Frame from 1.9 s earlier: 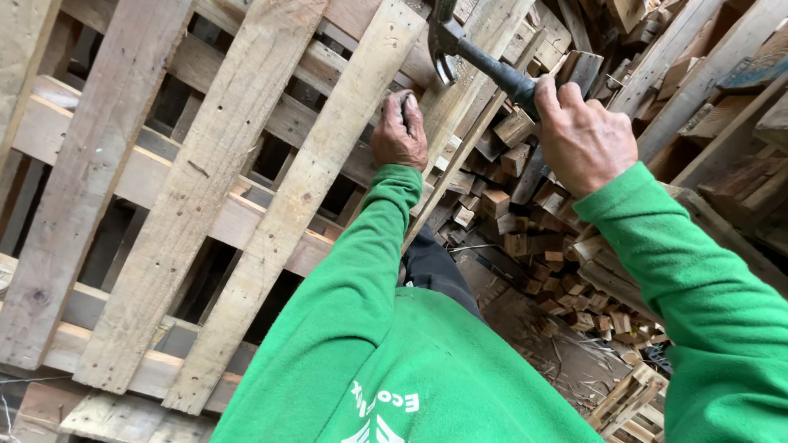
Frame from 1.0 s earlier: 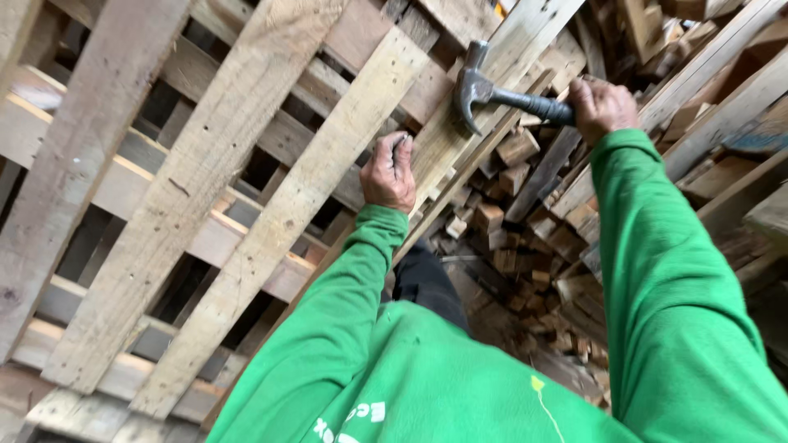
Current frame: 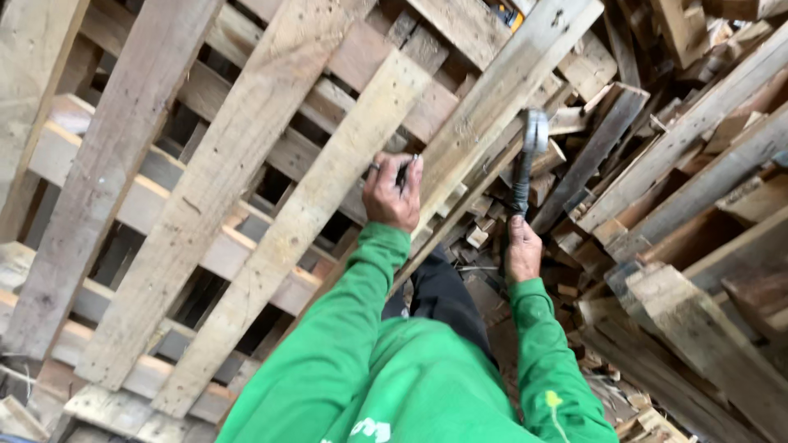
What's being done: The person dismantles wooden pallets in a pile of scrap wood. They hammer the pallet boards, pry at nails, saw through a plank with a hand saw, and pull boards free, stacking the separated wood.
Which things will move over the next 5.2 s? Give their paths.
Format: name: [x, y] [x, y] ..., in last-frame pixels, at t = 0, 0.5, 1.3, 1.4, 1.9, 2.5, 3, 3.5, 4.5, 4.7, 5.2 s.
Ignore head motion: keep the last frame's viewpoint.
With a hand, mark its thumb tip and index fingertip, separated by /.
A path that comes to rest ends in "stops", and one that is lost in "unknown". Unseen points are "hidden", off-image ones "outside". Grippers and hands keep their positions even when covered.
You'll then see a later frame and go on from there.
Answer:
claw hammer: [526, 166] [488, 217] [507, 224] [482, 211] [561, 228] [653, 261] outside [578, 384] [436, 322] [385, 316] [391, 324]
bunch of nails: [404, 170] [416, 145] [435, 151] [435, 150] [382, 147] [374, 153] [373, 150] [378, 153] [264, 333] [242, 361] [297, 360]
left hand: [418, 160]/[410, 159] [437, 141]/[435, 131] [459, 151]/[458, 133] [455, 148]/[457, 132] [389, 151]/[390, 140] [381, 148]/[382, 138] [382, 145]/[382, 139] [383, 143]/[381, 134] [248, 318]/[261, 319] [230, 350]/[245, 348] [298, 345]/[300, 338]
right hand: [516, 209]/[502, 228] [471, 267]/[469, 261] [484, 295]/[479, 285] [477, 270]/[476, 275] [526, 276]/[513, 274] [553, 295]/[541, 291] [693, 350]/[645, 328] outside/[777, 394] [427, 381]/[426, 370] [398, 363]/[405, 365] [411, 365]/[418, 358]

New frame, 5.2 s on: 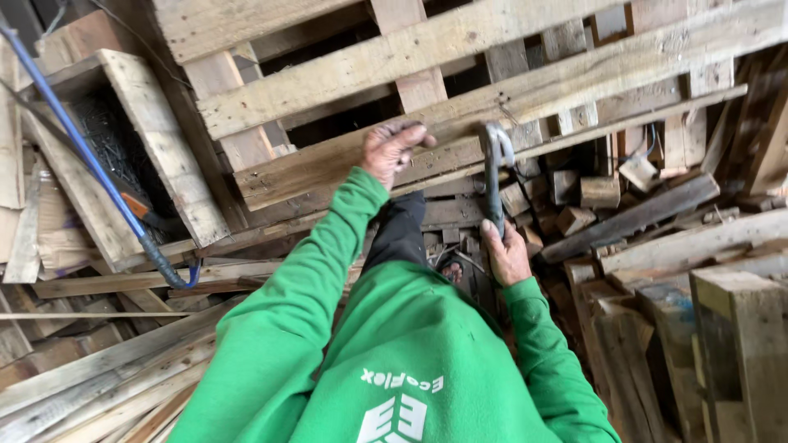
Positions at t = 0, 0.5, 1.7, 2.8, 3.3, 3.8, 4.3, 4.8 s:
claw hammer: [492, 178] [494, 184] [532, 121] [515, 132] [479, 146] [467, 160] [485, 165] [479, 169]
bunch of nails: [401, 145] [428, 122] [366, 90] [356, 91] [356, 92] [372, 126] [396, 142] [379, 111]
left hand: [418, 129]/[421, 126] [451, 124]/[445, 112] [376, 77]/[375, 87] [363, 70]/[361, 78] [356, 82]/[352, 75] [366, 112]/[372, 101] [392, 122]/[402, 120] [404, 109]/[401, 109]
right hand: [487, 224]/[485, 229] [488, 228]/[489, 234] [536, 206]/[514, 210] [518, 214]/[517, 225] [484, 203]/[485, 221] [471, 208]/[475, 222] [477, 209]/[477, 217] [474, 213]/[471, 227]

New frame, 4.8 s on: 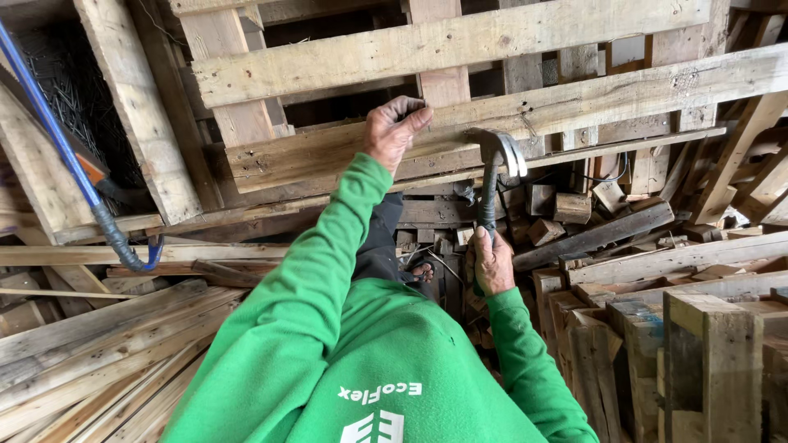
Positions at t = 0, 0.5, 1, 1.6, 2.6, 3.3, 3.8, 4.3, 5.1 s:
claw hammer: [490, 185] [476, 165] [586, 180] [465, 155] [606, 175] [462, 101] [473, 90] [643, 68] outside
bunch of nails: [404, 113] [424, 117] [370, 82] [364, 75] [368, 82] [344, 88] [361, 31] [482, 28] [595, 8]
left hand: [431, 115]/[427, 115] [447, 119]/[447, 107] [376, 75]/[376, 72] [371, 65]/[372, 69] [371, 76]/[371, 69] [342, 66]/[350, 67] [360, 7]/[374, 21] [500, 32]/[499, 29] [604, 11]/[599, 4]
right hand: [483, 228]/[474, 241] [476, 226]/[473, 234] [515, 214]/[505, 212] [507, 190]/[501, 207] [513, 212]/[500, 214] [454, 148]/[450, 172] [467, 145]/[457, 159] [627, 116]/[602, 134] [786, 79]/[740, 92]

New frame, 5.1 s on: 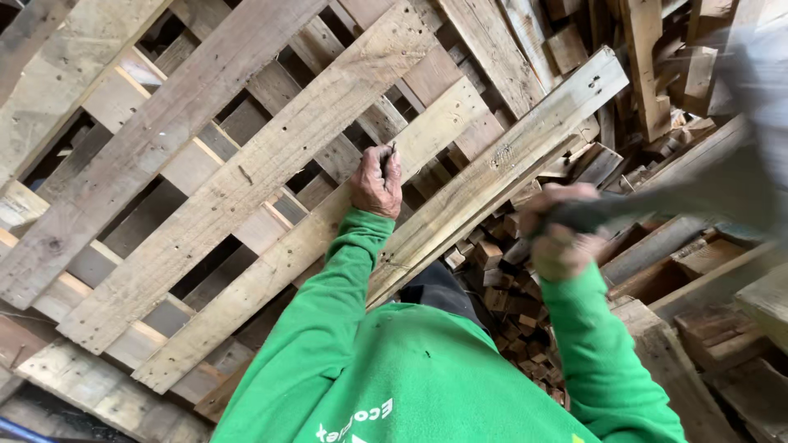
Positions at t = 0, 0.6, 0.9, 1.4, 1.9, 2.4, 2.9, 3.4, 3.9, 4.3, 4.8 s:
claw hammer: [665, 199] [508, 108] [546, 53] [579, 20] outside outside outside outside outside outside [219, 113]
bunch of nails: [387, 158] [361, 128] [327, 49] [329, 46] [329, 37] [331, 33] [329, 29] [330, 28] [37, 128] outside [16, 141]
left hand: [395, 156]/[389, 151] [372, 114]/[367, 116] [333, 32]/[330, 38] [337, 35]/[332, 34] [335, 26]/[329, 26] [337, 22]/[331, 20] [337, 21]/[330, 13] [336, 13]/[330, 12] [31, 108]/[45, 109] outside [4, 125]/[9, 127]
right hand: [552, 220]/[537, 207] [517, 174]/[507, 195] [499, 113]/[491, 120] [501, 88]/[492, 100] outside/[465, 17] outside outside outside [261, 23]/[287, 58] [71, 1]/outside [258, 174]/[280, 187]

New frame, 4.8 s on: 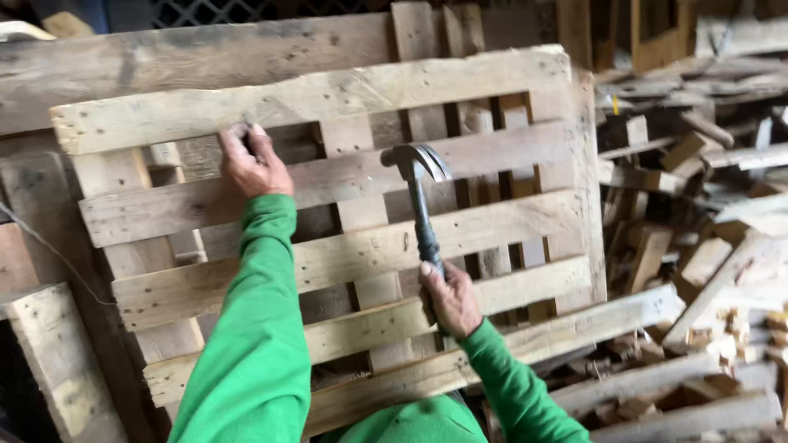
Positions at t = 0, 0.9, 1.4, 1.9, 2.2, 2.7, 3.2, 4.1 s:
claw hammer: [419, 209] [554, 233] [460, 99] [428, 92] [394, 130] [285, 87] [109, 87] [135, 122]
bunch of nails: [249, 138] [258, 129] [261, 133] [265, 132] [267, 122] [137, 197] [41, 248] [50, 244]
left hand: [255, 125]/[251, 125] [263, 120]/[261, 121] [265, 123]/[263, 123] [270, 121]/[268, 120] [267, 112]/[262, 112] [132, 176]/[136, 172] [34, 232]/[40, 235] [45, 229]/[49, 234]
right hand: [426, 271]/[426, 285] [503, 268]/[460, 226] [434, 180]/[419, 194] [422, 166]/[414, 192] [402, 174]/[408, 196] [307, 170]/[323, 193] [138, 142]/[179, 160] [148, 157]/[197, 172]

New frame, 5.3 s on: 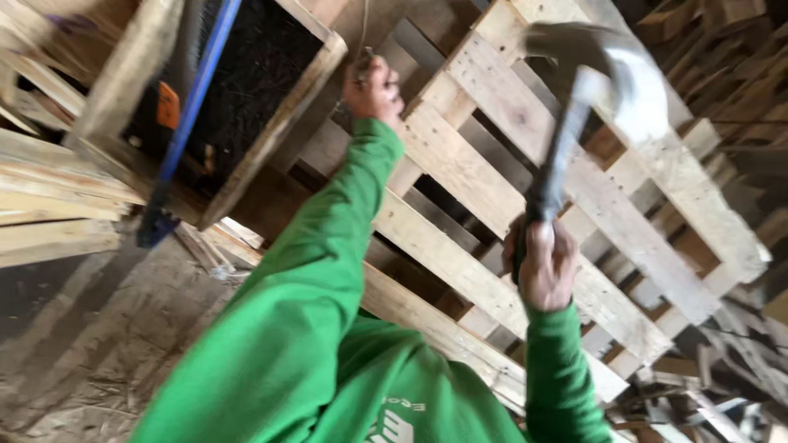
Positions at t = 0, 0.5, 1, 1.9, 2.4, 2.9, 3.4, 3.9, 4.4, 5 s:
claw hammer: [569, 133] [437, 200] [385, 205] [209, 204] stops
bunch of nails: [366, 66] [257, 92] hidden hidden hidden hidden hidden hidden hidden hidden
hand saw with orange handle: [182, 55] [182, 55] [182, 55] [187, 41] [157, 34] [58, 153] [497, 251] [492, 261] [469, 203] [465, 156]
wooden pallet: [529, 234] [529, 234] [529, 234] [529, 234] [529, 234] [529, 234] [538, 255] [531, 249] [528, 213] [513, 195]
left hand: [376, 55]/[376, 63] [262, 84]/[260, 69] [329, 172]/[310, 144] [168, 96]/[172, 105] [201, 109]/[174, 85] [189, 124]/[130, 68] [462, 283]/[474, 249] [457, 310]/[478, 254] [447, 255]/[461, 202] [454, 212]/[463, 184]
right hand: [542, 228]/[517, 240] [446, 256]/[448, 250] [378, 275]/[381, 282] [370, 269]/[377, 259] [399, 315]/[403, 311] [511, 415]/[499, 407] [545, 404]/[536, 386] [540, 398]/[529, 375] [490, 400]/[480, 371] [460, 374]/[439, 343]

